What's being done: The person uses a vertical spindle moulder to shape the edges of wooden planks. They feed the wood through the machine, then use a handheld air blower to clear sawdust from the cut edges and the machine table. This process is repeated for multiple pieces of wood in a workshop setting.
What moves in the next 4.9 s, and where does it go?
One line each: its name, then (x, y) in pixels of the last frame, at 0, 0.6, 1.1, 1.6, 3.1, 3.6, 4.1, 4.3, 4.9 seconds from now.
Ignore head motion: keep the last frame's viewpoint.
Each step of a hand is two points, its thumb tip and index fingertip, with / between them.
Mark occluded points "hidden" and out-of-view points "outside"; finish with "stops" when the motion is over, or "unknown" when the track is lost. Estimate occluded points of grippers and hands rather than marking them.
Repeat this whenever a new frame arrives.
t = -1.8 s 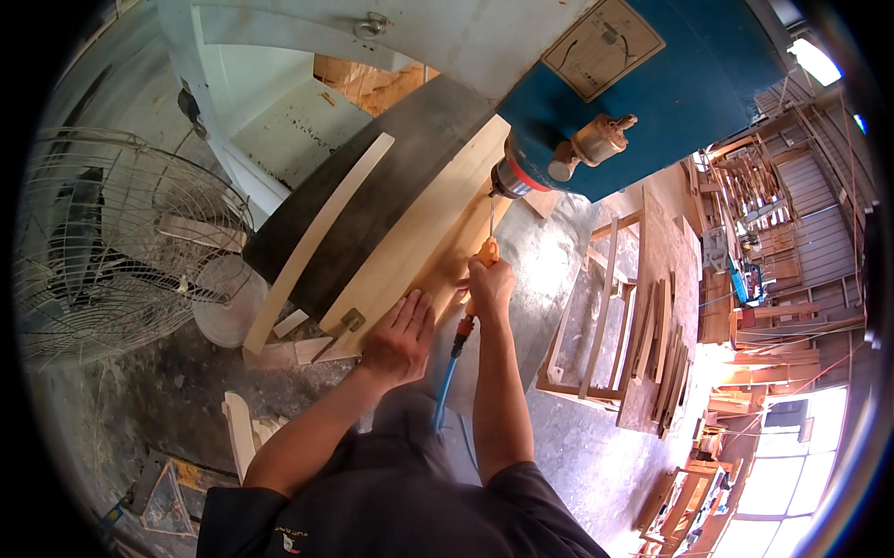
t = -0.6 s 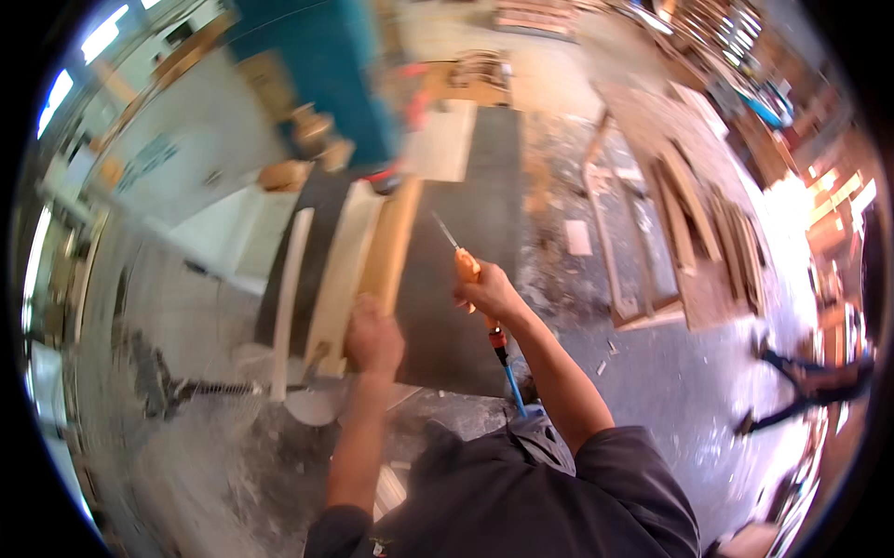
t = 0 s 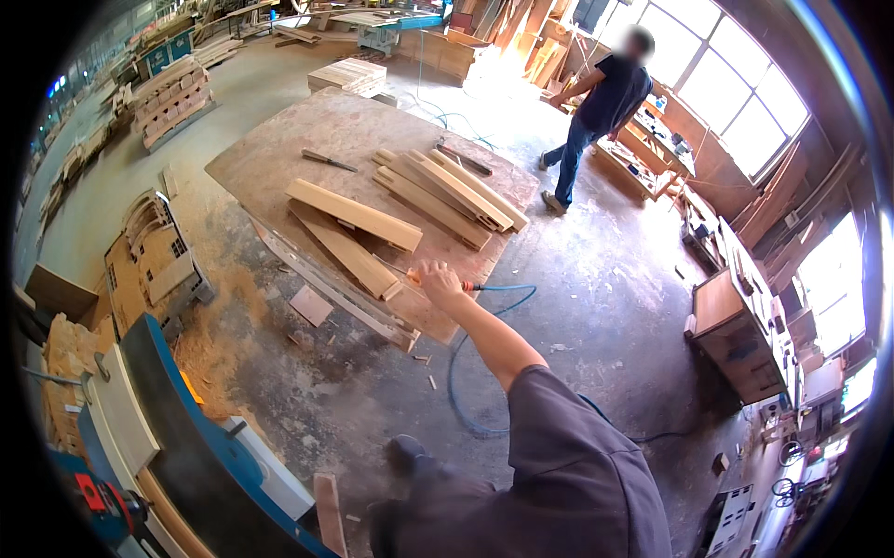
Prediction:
curved wooden plank with notched end: (175, 519) (194, 519) (198, 525) stops
left hand: (215, 547)/(202, 546) (233, 556)/outside outside outside outside outside outside outside outside
right hand: (425, 285)/(425, 267) (296, 282)/(292, 277) (163, 445)/(150, 448) (161, 457)/(148, 460) (162, 454)/(150, 458) (163, 455)/(151, 459) (165, 459)/(154, 462) stops

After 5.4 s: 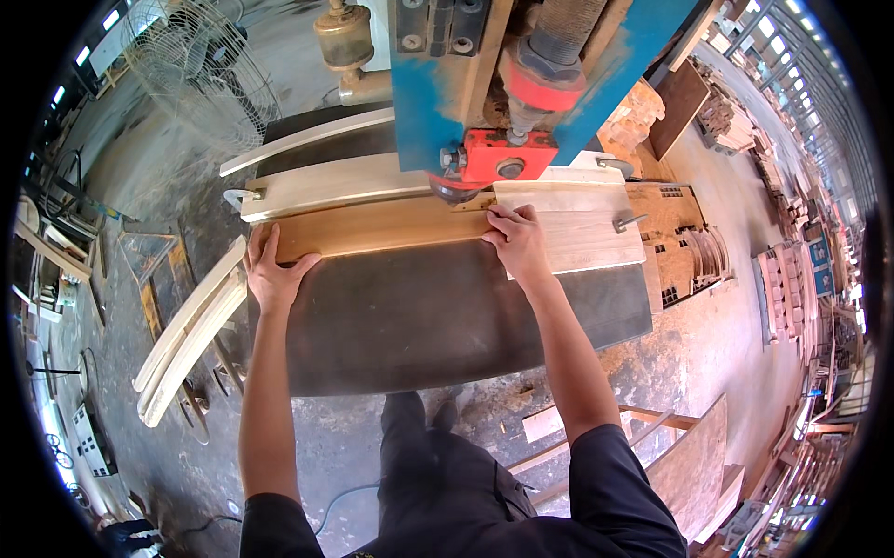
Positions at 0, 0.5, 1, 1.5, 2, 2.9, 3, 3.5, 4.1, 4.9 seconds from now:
curved wooden plank with notched end: (374, 226) (371, 226) (375, 226) (373, 224) (366, 228) (376, 227) (373, 228) (375, 258) (403, 319) (391, 412)
left hand: (312, 256)/(278, 226) (308, 257)/(274, 226) (299, 254)/(268, 223) (301, 254)/(270, 224) (302, 255)/(270, 226) (312, 258)/(276, 228) (311, 259)/(276, 229) (303, 293)/(267, 257) (326, 331)/(325, 293) (345, 397)/(357, 364)
right hand: (487, 235)/(488, 215) (483, 236)/(485, 218) (478, 238)/(480, 218) (477, 238)/(479, 221) (476, 236)/(477, 220) (485, 236)/(487, 218) (484, 237)/(486, 219) (480, 268)/(479, 261) (480, 335)/(487, 321) (491, 463)/(507, 447)

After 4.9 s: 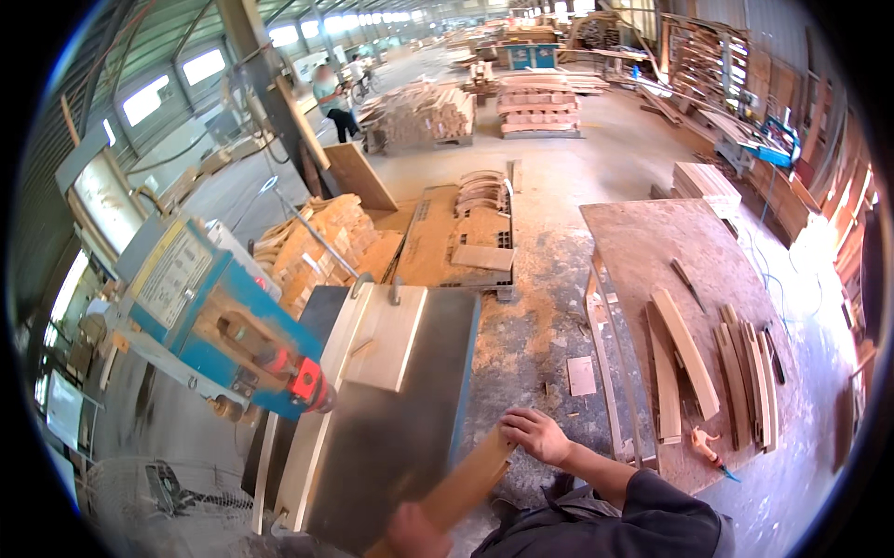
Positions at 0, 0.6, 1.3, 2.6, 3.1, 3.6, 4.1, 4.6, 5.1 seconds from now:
curved wooden plank with notched end: (454, 495) (567, 436) (582, 459) (594, 468) (553, 473) (426, 505) (404, 496) (398, 498) (380, 484)
left hand: (441, 523)/(416, 504) (542, 490)/(531, 467) (569, 499)/(558, 480) (555, 513)/(559, 502) (547, 505)/(519, 470) (445, 530)/(403, 512) (421, 517)/(383, 500) (412, 508)/(385, 496) (395, 484)/(370, 473)
right hand: (519, 440)/(505, 427) (601, 402)/(611, 384) (611, 430)/(615, 427) (641, 420)/(637, 406) (591, 419)/(586, 409) (687, 477)/(640, 465) (437, 489)/(433, 469) (433, 424)/(421, 417) (415, 403)/(396, 395)

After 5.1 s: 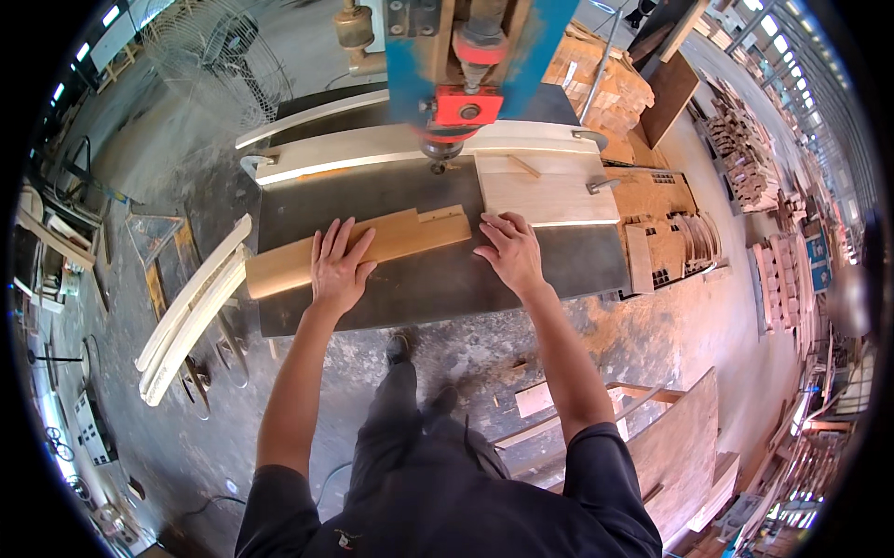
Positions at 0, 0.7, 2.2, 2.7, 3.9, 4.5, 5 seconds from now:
curved wooden plank with notched end: (363, 247) (371, 214) (373, 196) (370, 193) (372, 189) stops
left hand: (370, 263)/(372, 231) (391, 230)/(393, 199) (390, 210)/(394, 181) (391, 207)/(393, 177) (392, 203)/(394, 174) stops
right hand: (482, 252)/(484, 227) (477, 225)/(476, 198) (475, 205)/(474, 182) (474, 202)/(474, 179) (472, 197)/(470, 176) stops

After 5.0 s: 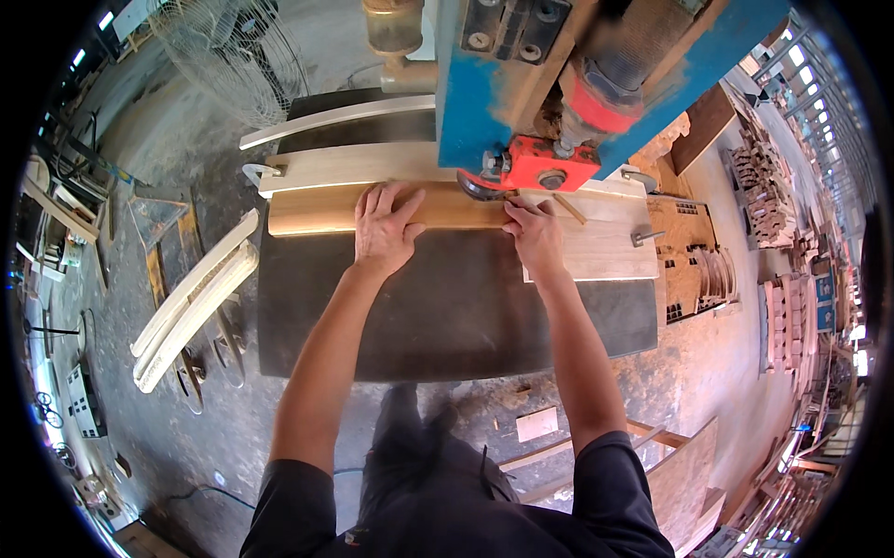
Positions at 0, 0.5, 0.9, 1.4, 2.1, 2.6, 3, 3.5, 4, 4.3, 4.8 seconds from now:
curved wooden plank with notched end: (391, 208) (393, 210) (392, 204) (393, 217) (402, 333) (490, 494) (500, 540) outside outside outside outside
left hand: (416, 226)/(422, 196) (333, 232)/(289, 192) (332, 231)/(291, 194) (330, 245)/(288, 207) (352, 346)/(351, 301) (391, 472)/(395, 456) (423, 508)/(433, 496) outside outside (456, 548)/(466, 546) (400, 506)/(409, 501)
right hand: (507, 227)/(507, 205) (505, 227)/(504, 206) (506, 225)/(506, 206) (504, 239)/(505, 225) (513, 364)/(517, 349) (524, 531)/(554, 483) outside/(528, 554) outside outside outside outside

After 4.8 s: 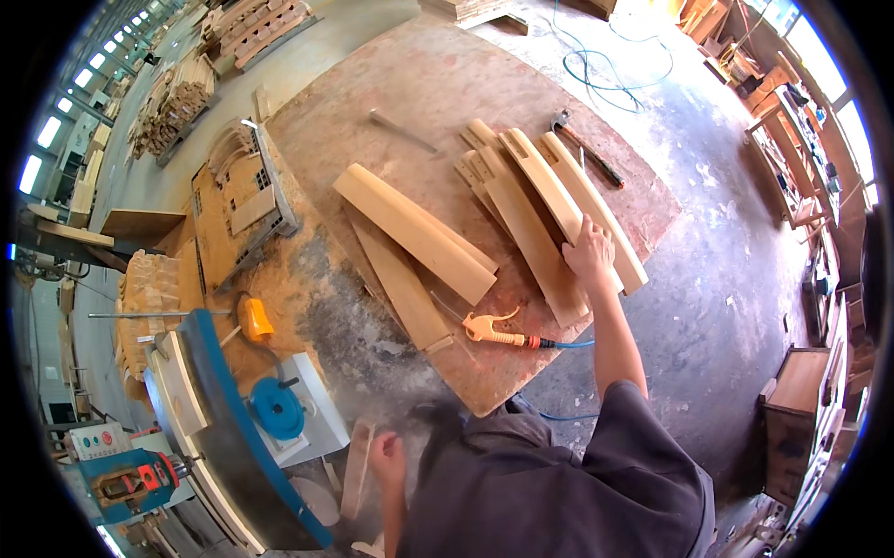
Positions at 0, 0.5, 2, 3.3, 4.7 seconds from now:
orange air blow gun with blue hose: (485, 329) (485, 329) (485, 329) (502, 312) (256, 501)
curved wooden plank with slotted end: (556, 199) (562, 190) (567, 216) stops
plain curved wooden plank: (415, 232) (415, 232) (411, 215) (278, 495) (284, 488)
left hand: (398, 441)/(392, 434) (401, 418)/(397, 410) (409, 457)/(401, 453) (305, 515)/(272, 509) (303, 497)/(275, 498)
right hand: (570, 246)/(584, 220) (587, 254)/(592, 215) (457, 259)/(456, 233) (503, 306)/(506, 292) (281, 493)/(276, 482)

